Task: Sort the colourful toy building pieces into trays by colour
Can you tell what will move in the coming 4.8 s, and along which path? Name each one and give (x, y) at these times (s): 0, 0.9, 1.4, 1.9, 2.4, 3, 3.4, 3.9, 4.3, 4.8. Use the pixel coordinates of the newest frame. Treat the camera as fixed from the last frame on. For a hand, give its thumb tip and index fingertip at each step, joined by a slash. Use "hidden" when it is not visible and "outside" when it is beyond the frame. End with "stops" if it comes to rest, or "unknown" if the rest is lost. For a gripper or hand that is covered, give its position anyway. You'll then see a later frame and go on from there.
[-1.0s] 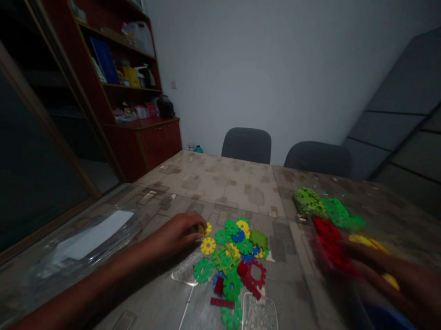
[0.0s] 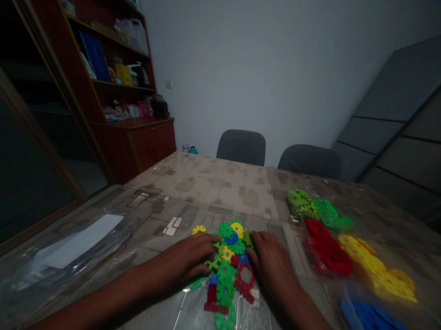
light green square piece: (248, 239) (222, 256) (209, 260) (226, 256) (306, 194) (296, 196) stops
left hand: (212, 272)/(213, 265) (203, 243)/(212, 228) (202, 246)/(210, 235) (201, 245)/(209, 234) (199, 241)/(206, 231) (197, 242)/(206, 232) (197, 244)/(206, 234) (198, 246)/(207, 237) stops
right hand: (252, 249)/(248, 240) (225, 253)/(218, 248) (209, 276)/(212, 253) (233, 271)/(227, 245) (307, 195)/(307, 192) (296, 197)/(296, 192) (295, 196)/(294, 192) (298, 193)/(298, 190) (299, 194)/(299, 189) (300, 193)/(302, 189)

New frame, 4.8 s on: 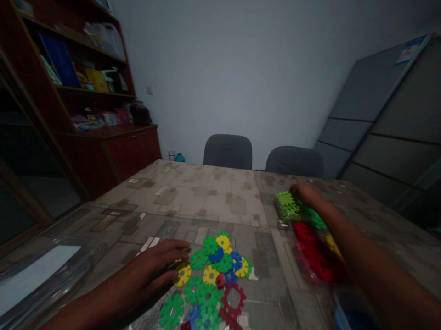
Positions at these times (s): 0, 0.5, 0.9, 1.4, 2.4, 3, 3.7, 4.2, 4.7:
right hand: (288, 195)/(289, 191) (285, 193)/(287, 190) (290, 196)/(291, 193) (295, 210)/(295, 207) (286, 196)/(287, 192) (291, 199)/(293, 196) (281, 201)/(279, 195) (282, 200)/(281, 195) (283, 197)/(282, 191)

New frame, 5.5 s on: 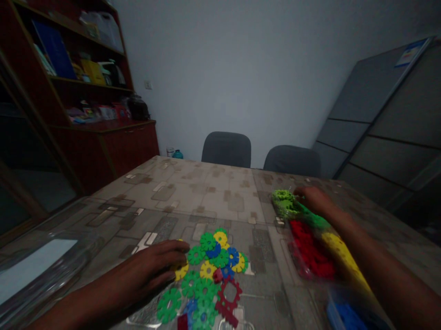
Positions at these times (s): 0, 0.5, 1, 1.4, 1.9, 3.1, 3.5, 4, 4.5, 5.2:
red square frame piece: (230, 291) (230, 291) (230, 291) (230, 291) (230, 291) (230, 291) (231, 295) (232, 286) (235, 297) (238, 297)
left hand: (172, 276)/(186, 264) (173, 275)/(186, 263) (172, 275)/(186, 264) (173, 275)/(187, 265) (173, 274)/(187, 264) (177, 275)/(194, 259) (182, 297)/(199, 284) outside/(209, 326) outside outside
right hand: (293, 203)/(294, 199) (285, 198)/(286, 194) (278, 198)/(278, 193) (281, 195)/(281, 191) (291, 191)/(292, 187) (228, 301)/(213, 276) (234, 278)/(226, 285) (234, 308)/(229, 284) (245, 302)/(239, 297) (244, 302)/(239, 309)

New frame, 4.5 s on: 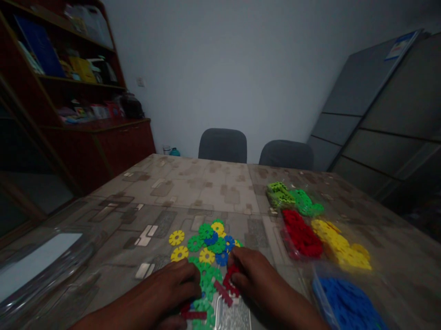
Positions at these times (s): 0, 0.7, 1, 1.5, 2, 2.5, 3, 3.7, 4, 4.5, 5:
red square frame piece: (232, 280) (235, 279) (288, 238) (318, 237) hidden hidden hidden hidden hidden hidden hidden
green gear pieces: hidden hidden hidden hidden hidden hidden hidden (225, 243) (206, 271) (207, 273) (209, 270)
green gear piece: hidden hidden hidden hidden hidden hidden (195, 244) (196, 246) (196, 247) (196, 247) (191, 256)
left hand: (196, 322)/(206, 309) (196, 320)/(207, 309) (195, 318)/(207, 310) (195, 317)/(207, 310) (193, 317)/(205, 307) (182, 278)/(197, 270) (179, 266)/(191, 248) (192, 256)/(196, 248) (196, 255)/(200, 242) (194, 258)/(198, 242) (187, 262)/(189, 255)
right hand: (240, 281)/(235, 277) (239, 281)/(234, 286) (290, 243)/(282, 241) (320, 233)/(309, 228) (320, 229)/(315, 225) (233, 289)/(233, 284) (225, 254)/(225, 245) (232, 245)/(228, 247) (216, 275)/(206, 270) (214, 286)/(206, 264) (217, 277)/(209, 268)

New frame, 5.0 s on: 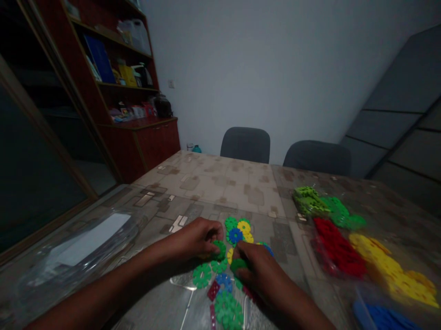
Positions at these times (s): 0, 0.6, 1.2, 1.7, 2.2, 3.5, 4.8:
green gear pieces: (238, 267) (245, 270) (243, 277) (239, 259) (244, 258) (351, 214) hidden
green gear piece: (218, 250) (217, 264) (222, 250) (226, 258) (233, 253) hidden hidden
blue gear pieces: (236, 237) (236, 237) (236, 237) (236, 237) (236, 237) (236, 237) (232, 262)
left hand: (215, 255)/(216, 249) (211, 276)/(220, 257) (215, 254)/(218, 252) (218, 260)/(222, 254) (228, 261)/(227, 250) (219, 232)/(218, 232) (201, 262)/(214, 245)
right hand: (243, 275)/(236, 264) (258, 277)/(242, 265) (257, 288)/(247, 270) (249, 264)/(242, 258) (241, 256)/(239, 249) unknown

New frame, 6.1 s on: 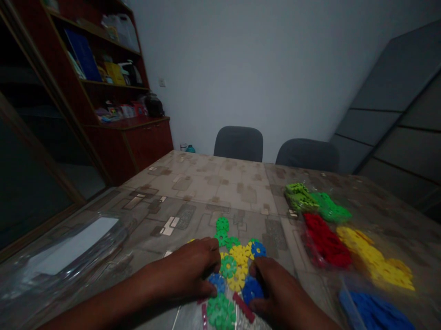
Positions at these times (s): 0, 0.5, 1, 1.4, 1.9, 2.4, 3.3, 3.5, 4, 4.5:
blue gear pieces: (252, 291) (261, 254) (250, 267) (243, 274) hidden hidden hidden hidden hidden hidden
blue gear piece: (217, 284) (217, 284) (226, 270) (232, 274) hidden hidden hidden hidden hidden hidden
green gear piece: (221, 238) (221, 238) (221, 238) (221, 238) (221, 238) (221, 238) (222, 237) (217, 243) (217, 244) (214, 245)
green gear piece: hidden hidden hidden hidden (258, 246) (258, 246) hidden hidden (248, 246) (235, 240)
left hand: (211, 299)/(218, 278) (209, 299)/(214, 275) (218, 274)/(214, 268) (228, 277)/(222, 270) (208, 227)/(207, 230) (223, 285)/(239, 267) (216, 246)/(229, 231) (214, 248)/(224, 240) (220, 240)/(222, 240) (210, 251)/(216, 243)
right hand: (262, 306)/(254, 283) (263, 262)/(259, 243) (249, 272)/(255, 266) (239, 281)/(243, 275) unknown

